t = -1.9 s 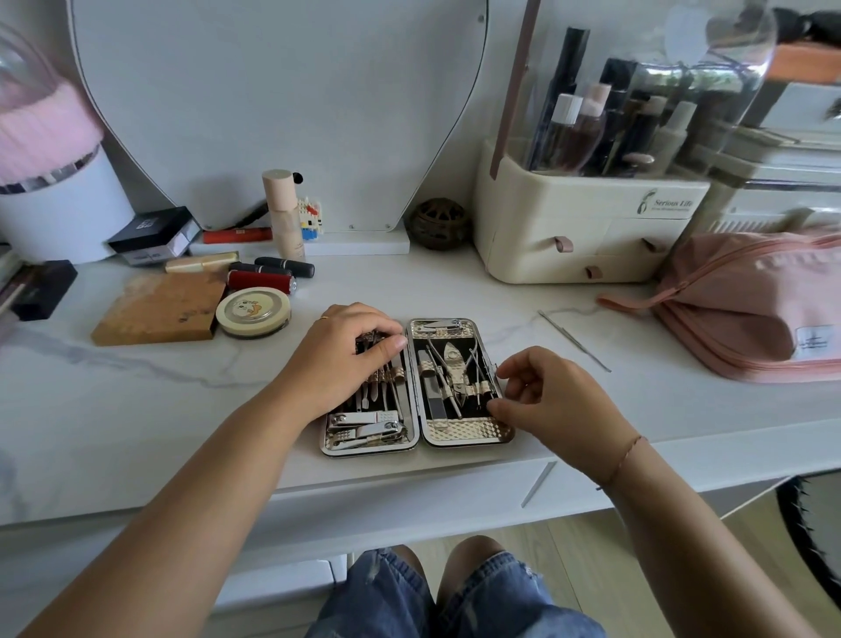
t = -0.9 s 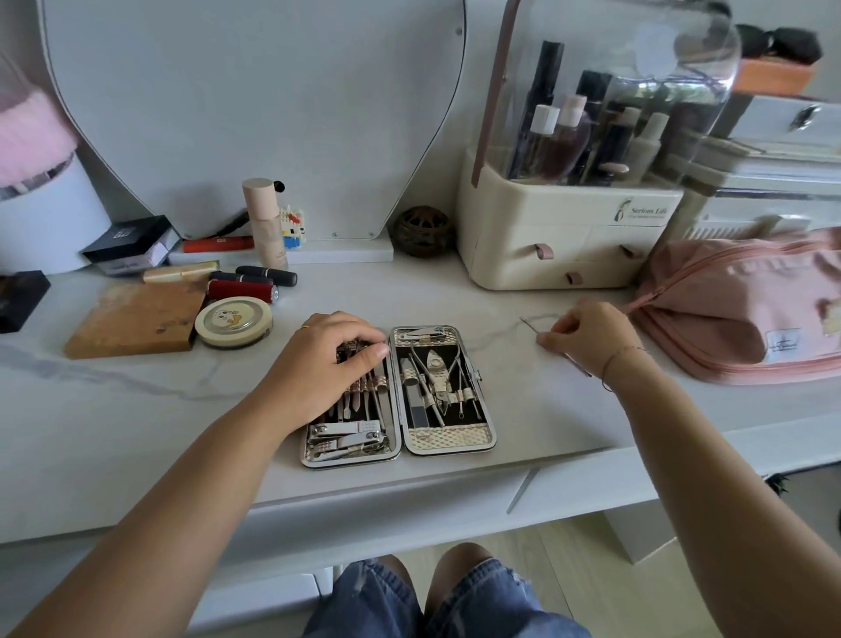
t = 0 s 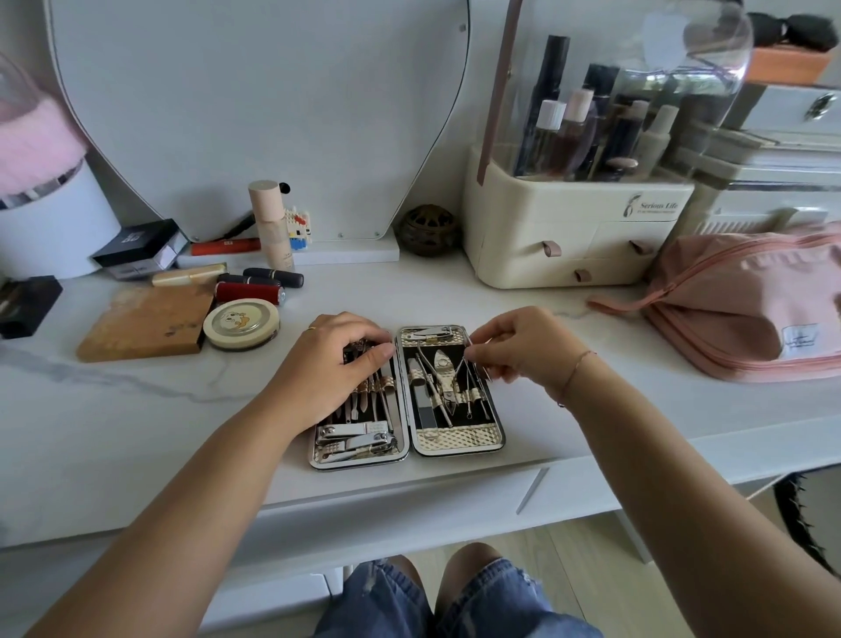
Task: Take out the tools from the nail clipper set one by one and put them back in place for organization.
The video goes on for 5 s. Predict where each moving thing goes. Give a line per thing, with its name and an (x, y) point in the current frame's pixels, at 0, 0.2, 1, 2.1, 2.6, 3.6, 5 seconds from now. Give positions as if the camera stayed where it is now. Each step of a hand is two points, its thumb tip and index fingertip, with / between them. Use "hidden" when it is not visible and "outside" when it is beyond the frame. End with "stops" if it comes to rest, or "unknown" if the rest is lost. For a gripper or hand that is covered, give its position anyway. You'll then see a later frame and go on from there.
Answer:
thin metal manicure pick: (469, 366) (471, 362) (469, 346) (468, 373) (470, 380) (470, 392) (470, 392)
slim metal manicure stick: hidden hidden hidden hidden hidden (548, 346) (468, 372)
right hand: (466, 358)/(469, 352) (472, 355)/(470, 356) (468, 340)/(471, 347) (477, 343)/(470, 340) (477, 354)/(471, 353) (542, 333)/(555, 356) (469, 356)/(466, 351)

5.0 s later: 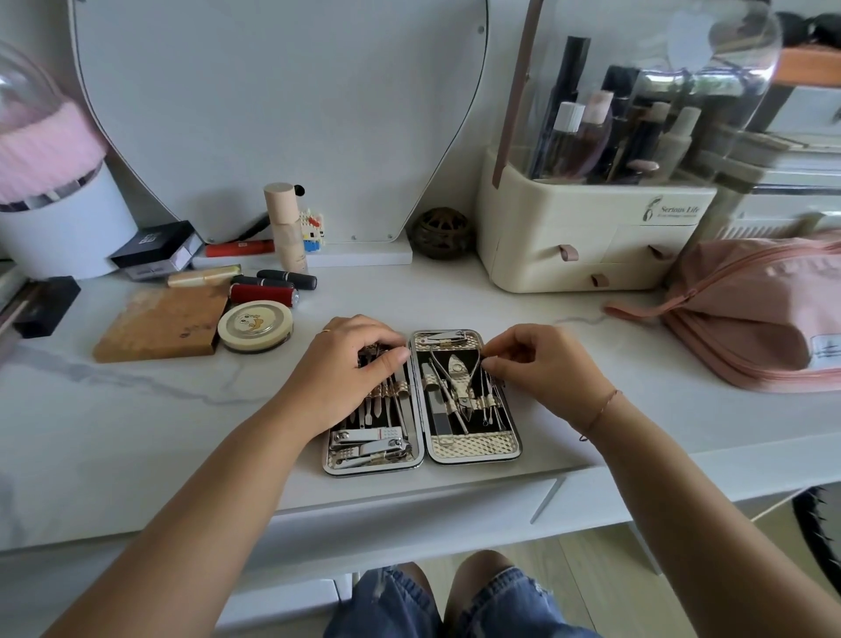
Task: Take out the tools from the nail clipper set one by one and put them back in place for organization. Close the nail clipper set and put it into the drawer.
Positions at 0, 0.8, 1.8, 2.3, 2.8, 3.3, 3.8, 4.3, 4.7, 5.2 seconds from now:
gold manicure set case: (420, 401) (421, 401) (416, 395) (465, 387) (463, 387) stops
white vanity drawer: (716, 474) (716, 474) (716, 474) (716, 474) (716, 474) (716, 474) (716, 474) (807, 489) outside outside
slim metal manicure stick: (484, 378) (490, 387) (489, 394) hidden hidden hidden hidden hidden hidden hidden
left hand: (408, 349)/(412, 337) (407, 348)/(412, 338) (319, 330)/(324, 343) (466, 417)/(468, 368) (486, 456)/(475, 370) (486, 433)/(470, 363) (671, 546)/(648, 478) (666, 522)/(649, 456) (697, 534)/(672, 486) (810, 635)/outside
right hand: (483, 361)/(481, 356) (479, 376)/(488, 356) (515, 383)/(501, 368) (498, 363)/(464, 388) (483, 392)/(466, 394) (491, 384)/(498, 374) (685, 520)/(671, 511) (705, 495)/(670, 511) (785, 557)/(771, 546) outside

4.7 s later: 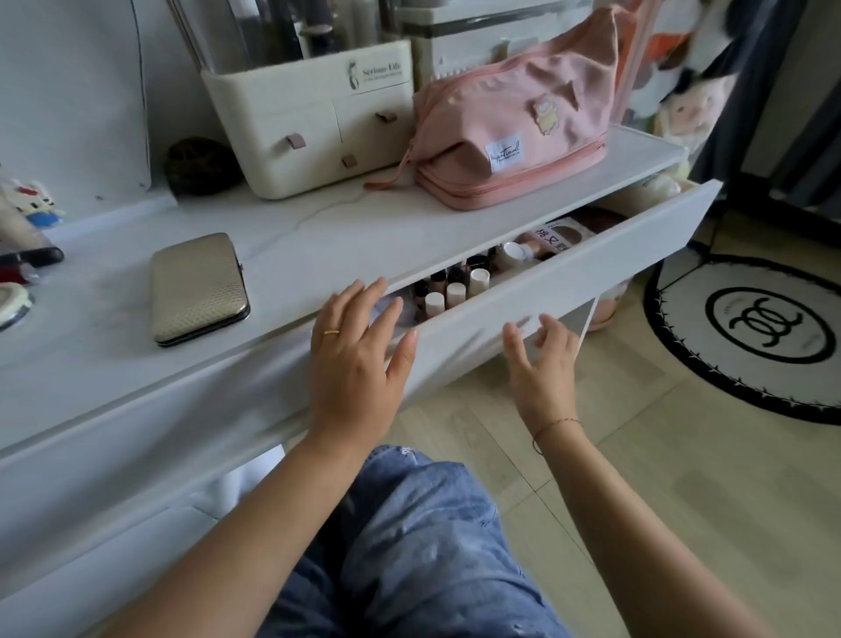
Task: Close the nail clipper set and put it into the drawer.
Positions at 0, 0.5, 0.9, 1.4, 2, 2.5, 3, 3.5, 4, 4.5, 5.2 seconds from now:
gold manicure set case: (198, 288) (198, 288) (198, 288) (198, 288) (304, 268) (555, 252) (537, 251) (533, 253) (519, 255) (519, 255) hidden
white vanity drawer: (559, 289) (574, 315) (592, 337) (560, 346) (560, 346) (560, 346) (560, 346) (560, 346) (560, 346) (553, 321) (520, 265)
left hand: (409, 326)/(396, 301) (452, 352)/(419, 397) (529, 413)/(468, 465) (120, 282)/(143, 286) (273, 270)/(268, 241) (537, 272)/(521, 230) (512, 271)/(504, 249) (517, 279)/(503, 255) (591, 432)/(558, 315) (518, 404)/(481, 273) (366, 316)/(377, 265)
right hand: (505, 323)/(516, 324) (517, 331)/(527, 323) (598, 354)/(593, 380) (247, 269)/(273, 238) (312, 230)/(319, 245) (582, 242)/(585, 252) (563, 253)/(563, 258) (556, 258)/(556, 263) (629, 350)/(704, 327) (554, 361)/(627, 313) (445, 277)/(514, 242)

